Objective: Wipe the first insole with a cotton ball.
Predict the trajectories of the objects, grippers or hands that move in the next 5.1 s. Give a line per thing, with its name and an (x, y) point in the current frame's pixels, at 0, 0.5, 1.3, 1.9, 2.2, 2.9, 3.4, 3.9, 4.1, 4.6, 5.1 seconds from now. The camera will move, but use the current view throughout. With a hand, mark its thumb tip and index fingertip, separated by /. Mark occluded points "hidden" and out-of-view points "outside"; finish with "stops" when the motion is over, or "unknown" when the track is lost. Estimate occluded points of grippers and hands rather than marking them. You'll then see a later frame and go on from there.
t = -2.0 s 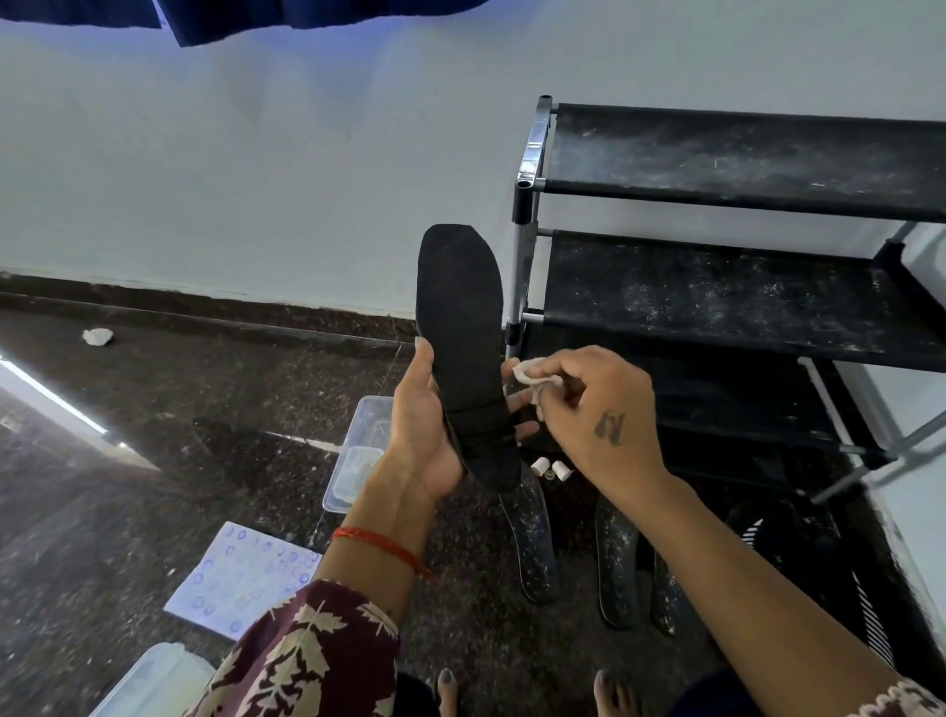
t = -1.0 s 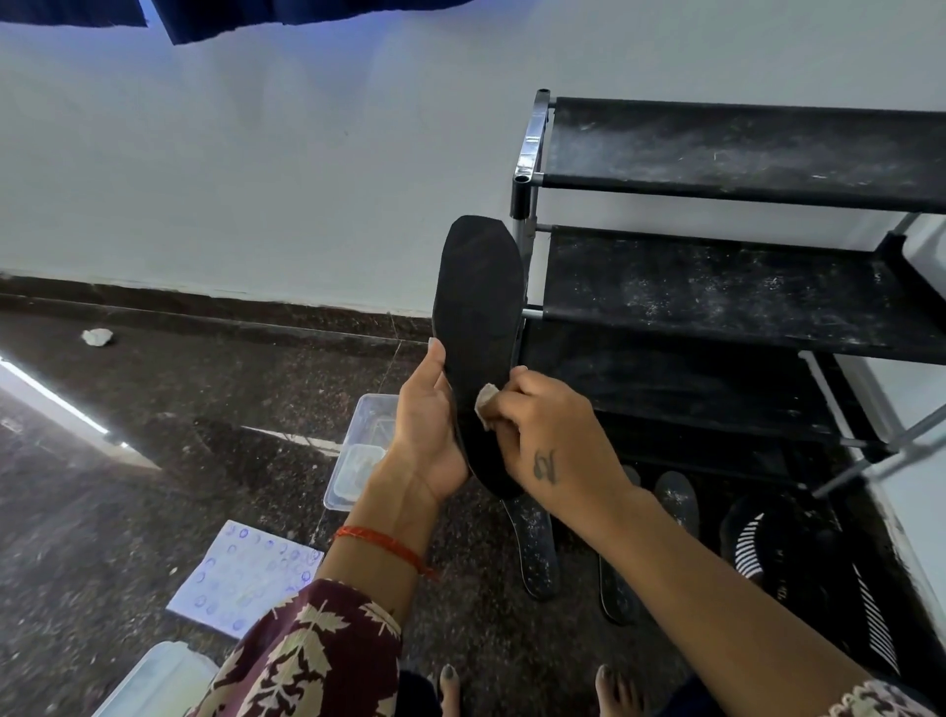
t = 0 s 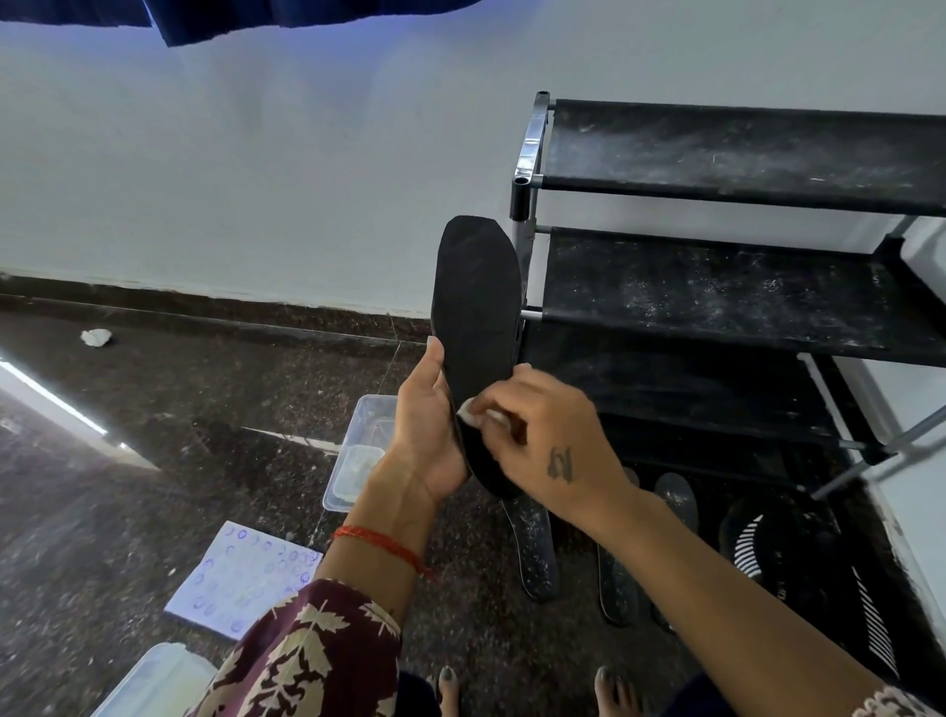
plain black insole: (479, 352) (475, 352) (475, 353) (476, 353) (464, 352) (452, 348) (454, 344) (451, 344) (454, 343) (461, 346) (464, 349)
white cotton ball: (470, 412) (509, 385) (471, 422) (485, 408) (516, 396) (510, 425) (513, 419) (519, 409) (499, 431) (472, 405) (484, 401)
left hand: (439, 337)/(507, 352) (436, 337)/(507, 350) (434, 341)/(499, 354) (437, 339)/(504, 354) (420, 336)/(497, 348) (415, 333)/(487, 332) (413, 332)/(486, 331) (407, 334)/(481, 334) (412, 334)/(484, 338) (416, 337)/(495, 352) (421, 337)/(492, 350)
right hand: (481, 415)/(474, 413) (518, 383)/(516, 382) (485, 420)/(469, 417) (496, 407)/(489, 406) (528, 393)/(511, 385) (526, 436)/(504, 430) (528, 427)/(509, 427) (531, 420)/(518, 415) (524, 447)/(508, 436) (498, 426)/(480, 422) (511, 426)/(489, 414)

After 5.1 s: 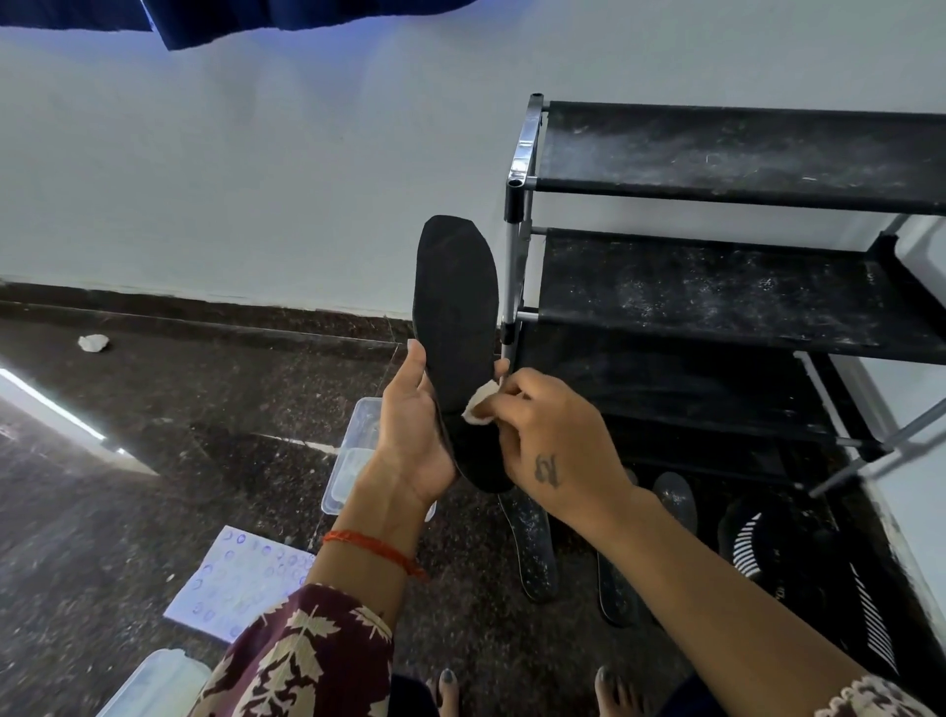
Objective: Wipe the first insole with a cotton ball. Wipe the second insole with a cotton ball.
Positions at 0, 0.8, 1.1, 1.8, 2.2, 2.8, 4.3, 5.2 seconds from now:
plain black insole: (460, 352) (495, 424) (482, 466) (463, 549) (462, 572) stops
black insole with white specks: (531, 534) (531, 534) (531, 534) (531, 534) (531, 534) (517, 488) (555, 546) (580, 522)
white cotton ball: (480, 404) (506, 401) (493, 444) (473, 523) (476, 526) (536, 523) (593, 420) (557, 394)
left hand: (416, 340)/(488, 352) (464, 420)/(492, 416) (445, 462)/(463, 449) (442, 538)/(444, 536) (428, 536)/(433, 539) (516, 536)/(516, 532) (483, 386)/(563, 405) (535, 388)/(601, 409)
right hand: (507, 428)/(485, 416) (507, 399)/(497, 394) (496, 442)/(488, 443) (469, 518)/(468, 525) (478, 524)/(473, 522) (532, 518)/(533, 522) (598, 415)/(588, 408) (560, 403)/(544, 380)

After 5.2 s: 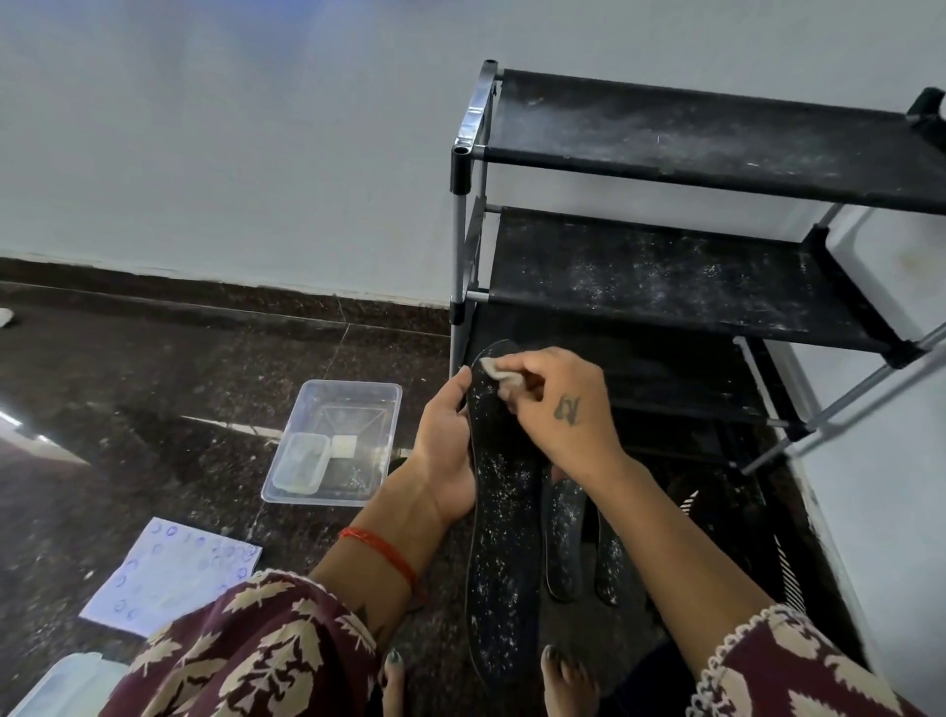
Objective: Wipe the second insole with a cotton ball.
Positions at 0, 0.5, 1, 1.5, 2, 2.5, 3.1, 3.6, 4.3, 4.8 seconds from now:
black insole with white specks: (504, 510) (506, 507) (500, 509) (492, 508) (496, 510) (497, 496) (499, 493) (496, 492) stops
white cotton ball: (501, 375) (530, 357) (522, 398) (482, 395) (484, 388) (503, 376) (509, 350) (538, 336) (493, 369) (534, 359)
left hand: (478, 369)/(544, 391) (474, 359)/(560, 384) (467, 361)/(546, 390) (457, 354)/(540, 380) (469, 358)/(549, 396) (456, 351)/(534, 381) (464, 353)/(534, 379) (459, 350)/(536, 383) (436, 344)/(522, 377) (448, 348)/(525, 378)
right hand: (504, 385)/(488, 361) (545, 367)/(524, 347) (545, 404)/(514, 394) (504, 404)/(474, 396) (484, 400)/(470, 375) (509, 380)/(494, 361) (516, 359)/(500, 334) (543, 339)/(538, 314) (491, 364)/(486, 348) (541, 361)/(527, 347)

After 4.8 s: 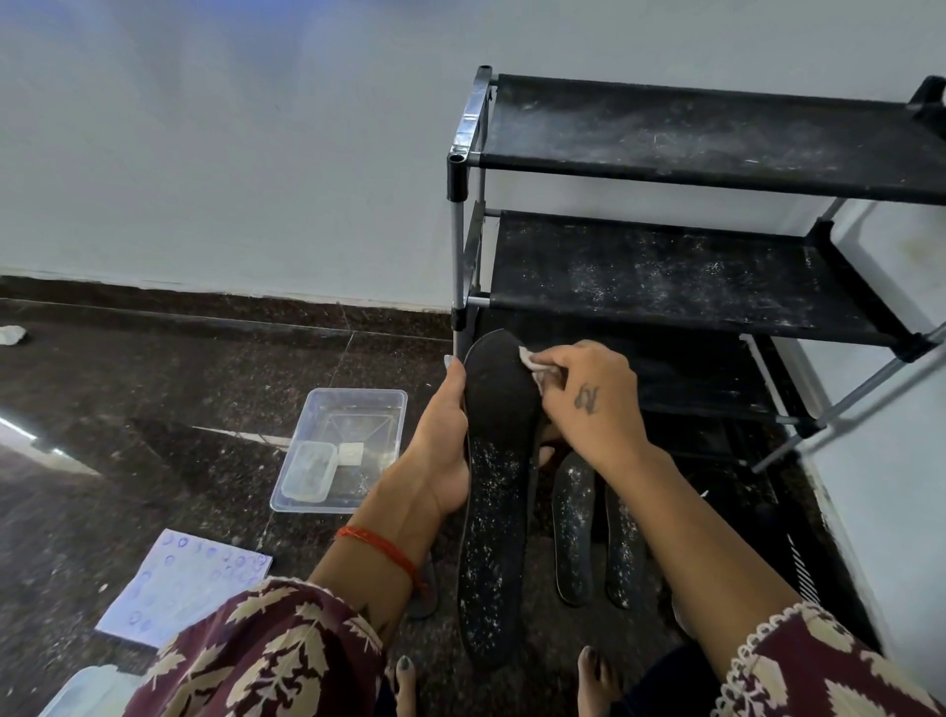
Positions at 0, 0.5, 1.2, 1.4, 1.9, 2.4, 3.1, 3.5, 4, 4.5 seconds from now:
black insole with white specks: (498, 494) (499, 492) (493, 478) (494, 475) (491, 474) (481, 453) (476, 439) (490, 440) (482, 439) (477, 407)
white cotton ball: (535, 364) (486, 398) (483, 410) (531, 380) (485, 416) (461, 443) (462, 442) (515, 398) (485, 421) (465, 450)
left hand: (449, 355)/(527, 383) (449, 363)/(516, 382) (446, 353)/(512, 378) (451, 350)/(530, 383) (447, 355)/(508, 386) (430, 354)/(495, 383) (428, 353)/(492, 376) (446, 355)/(522, 386) (444, 365)/(504, 386) (436, 356)/(496, 375)
right hand: (542, 365)/(529, 352) (491, 400)/(477, 386) (487, 413)/(478, 408) (536, 388)/(525, 374) (485, 419)/(476, 415) (453, 445)/(450, 431) (455, 447)/(450, 435) (521, 410)/(506, 395) (493, 428)/(474, 419) (459, 461)/(453, 445)

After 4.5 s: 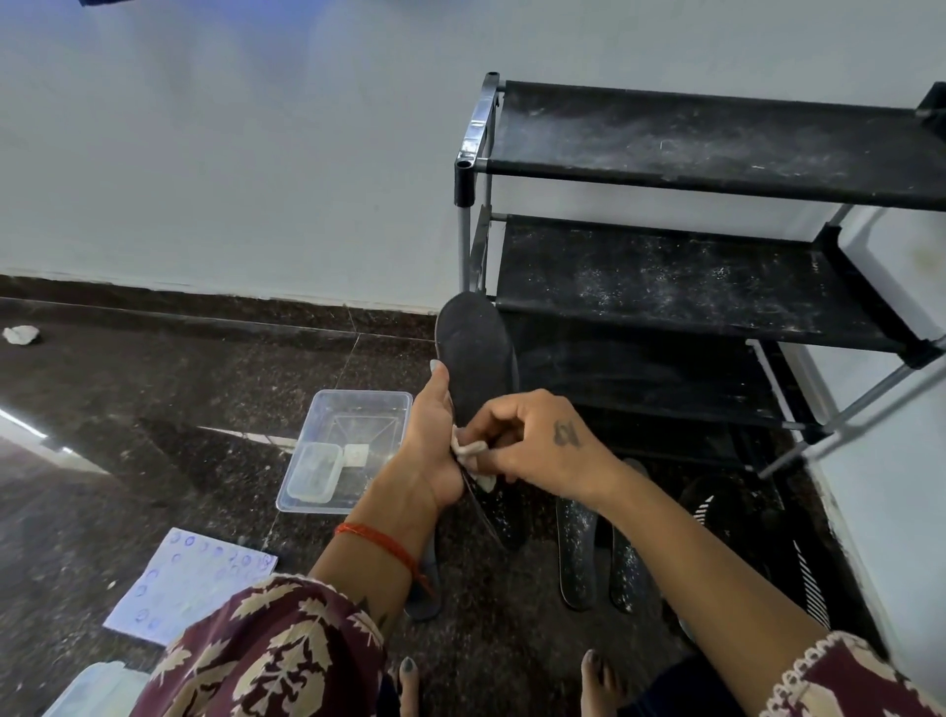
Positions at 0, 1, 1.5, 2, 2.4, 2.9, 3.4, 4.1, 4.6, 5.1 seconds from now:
black insole with white specks: (482, 409) (488, 406) (481, 394) (482, 388) (499, 391) (490, 387) (487, 377) (490, 378) (492, 383) (496, 387)
white cotton ball: (470, 452) (494, 418) (475, 438) (474, 435) (506, 414) (479, 442) (473, 446) (472, 463) (515, 404) (502, 488)
left hand: (442, 359)/(501, 378) (458, 371)/(520, 391) (448, 364)/(515, 386) (453, 360)/(526, 398) (477, 375)/(536, 394) (462, 373)/(514, 387) (465, 360)/(531, 390) (469, 367)/(527, 390) (473, 368)/(538, 395) (475, 379)/(529, 394)
right hand: (464, 464)/(458, 447) (495, 423)/(485, 416) (470, 444)/(466, 435) (470, 443)/(467, 424) (513, 423)/(500, 410) (475, 452)/(468, 438) (470, 454)/(467, 437) (473, 474)/(466, 457) (513, 415)/(506, 398) (521, 470)/(488, 482)

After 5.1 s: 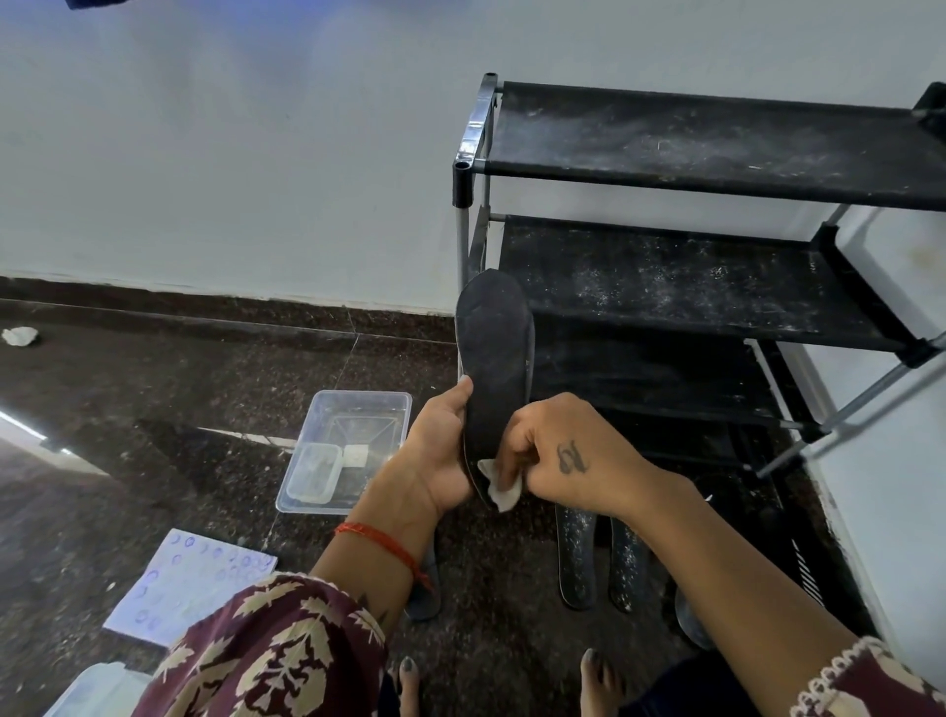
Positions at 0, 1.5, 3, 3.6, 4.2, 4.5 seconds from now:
white cotton ball: (501, 488) (506, 496) (512, 464) (509, 498) (487, 461) (506, 386)
left hand: (474, 379)/(527, 394) (476, 370)/(532, 382) (469, 362)/(524, 372) (449, 357)/(512, 373) (462, 357)/(530, 374) (476, 355)/(528, 365)
right hand: (520, 469)/(487, 482) (526, 475)/(493, 484) (521, 445)/(509, 460) (517, 479)/(501, 495) (521, 456)/(488, 469) (524, 408)/(502, 393)

